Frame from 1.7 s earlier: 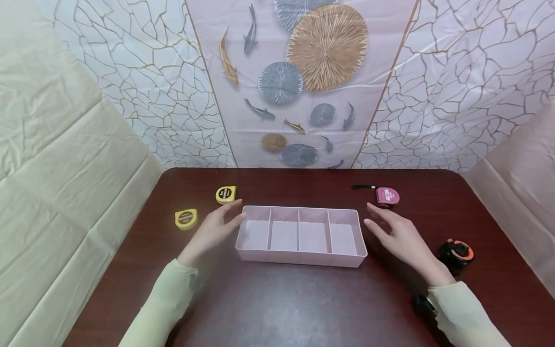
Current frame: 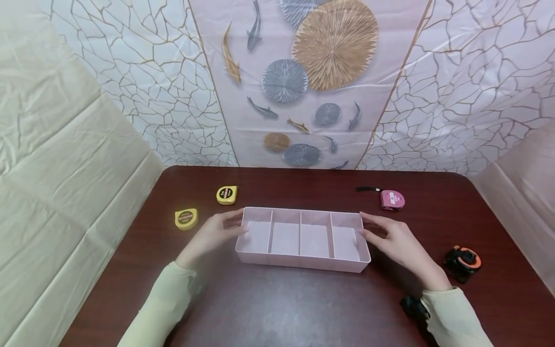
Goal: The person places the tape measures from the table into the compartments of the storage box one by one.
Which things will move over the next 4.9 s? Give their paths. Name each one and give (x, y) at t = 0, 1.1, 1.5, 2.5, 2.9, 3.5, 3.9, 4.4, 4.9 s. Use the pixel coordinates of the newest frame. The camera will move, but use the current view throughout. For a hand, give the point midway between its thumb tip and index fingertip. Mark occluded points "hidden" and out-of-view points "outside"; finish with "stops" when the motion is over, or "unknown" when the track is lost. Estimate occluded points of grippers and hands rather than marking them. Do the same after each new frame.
black and orange tape measure: (463, 262) (463, 262) (463, 262) (458, 258) (459, 259) (459, 259) (459, 259) (456, 257) (451, 253)
right hand: (365, 221) (450, 222) (467, 230) (460, 252) (463, 253) unknown

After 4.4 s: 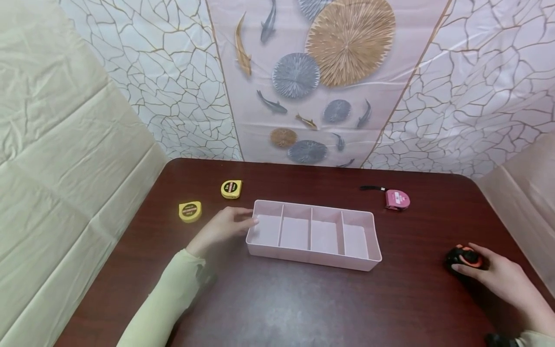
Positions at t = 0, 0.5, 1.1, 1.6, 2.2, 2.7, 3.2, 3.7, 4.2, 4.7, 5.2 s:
black and orange tape measure: (465, 258) (461, 254) (460, 241) (466, 229) (474, 222) (479, 214) (481, 204) (485, 186) (483, 172) (467, 163) (443, 147)
right hand: (465, 250) (462, 247) (460, 236) (466, 225) (470, 217) (474, 207) (482, 195) (485, 178) (479, 166) (462, 157) (436, 144)

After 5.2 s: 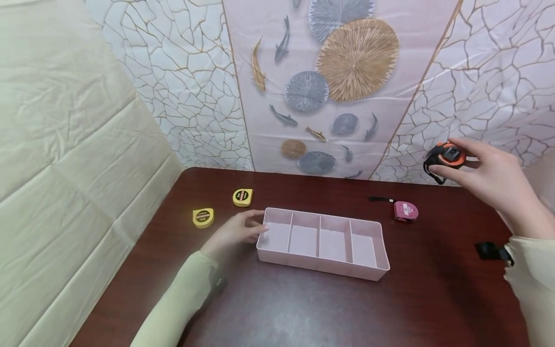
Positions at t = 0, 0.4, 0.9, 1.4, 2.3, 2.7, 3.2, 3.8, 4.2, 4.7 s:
black and orange tape measure: (446, 157) (419, 145) (389, 131) (353, 142) (294, 140) (287, 150) (284, 158) (286, 169) (283, 182) (281, 196)
right hand: (440, 154) (414, 144) (383, 135) (350, 143) (293, 144) (285, 153) (281, 161) (283, 173) (280, 186) (280, 198)

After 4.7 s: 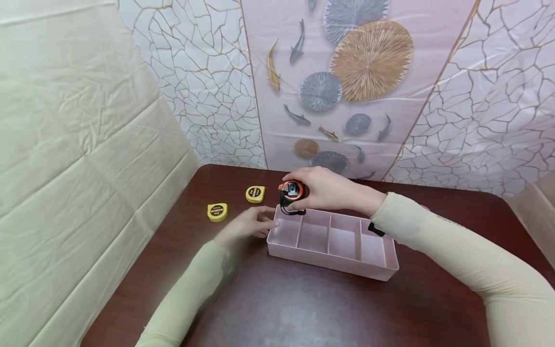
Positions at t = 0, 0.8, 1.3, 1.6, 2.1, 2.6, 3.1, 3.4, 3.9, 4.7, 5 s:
black and orange tape measure: (292, 193) (288, 211) (287, 216) (287, 216) (289, 215) (290, 216) (288, 219) (287, 220) (286, 221) (288, 230) (288, 230)
right hand: (291, 194) (289, 212) (288, 218) (287, 218) (290, 216) (292, 217) (290, 221) (289, 222) (290, 223) (288, 205) (294, 201)

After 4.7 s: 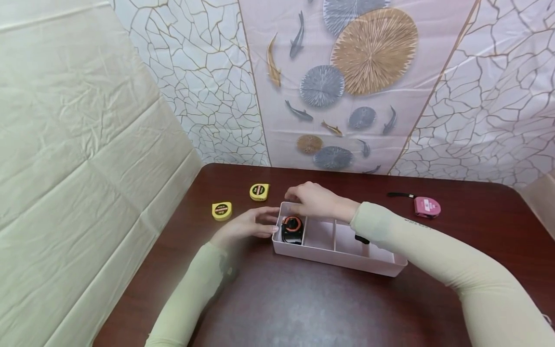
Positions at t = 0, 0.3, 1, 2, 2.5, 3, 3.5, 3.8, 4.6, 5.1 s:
right hand: (292, 203) (298, 198) (324, 178) (365, 161) (385, 160) (408, 162) (417, 160) (426, 158) (429, 186) (429, 195)

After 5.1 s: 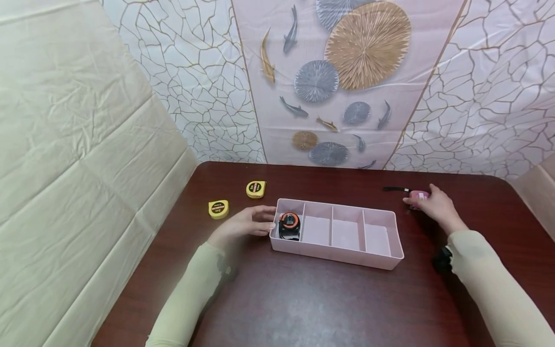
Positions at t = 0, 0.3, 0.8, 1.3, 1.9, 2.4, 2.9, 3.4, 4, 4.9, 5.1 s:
pink tape measure: (419, 198) (419, 197) (418, 198) (417, 197) (417, 190) (418, 177) (431, 161) (443, 147) (467, 128) (476, 119) (470, 120)
right hand: (424, 189) (423, 192) (421, 196) (420, 195) (419, 189) (417, 179) (428, 163) (438, 149) (460, 131) (470, 122) (466, 118)

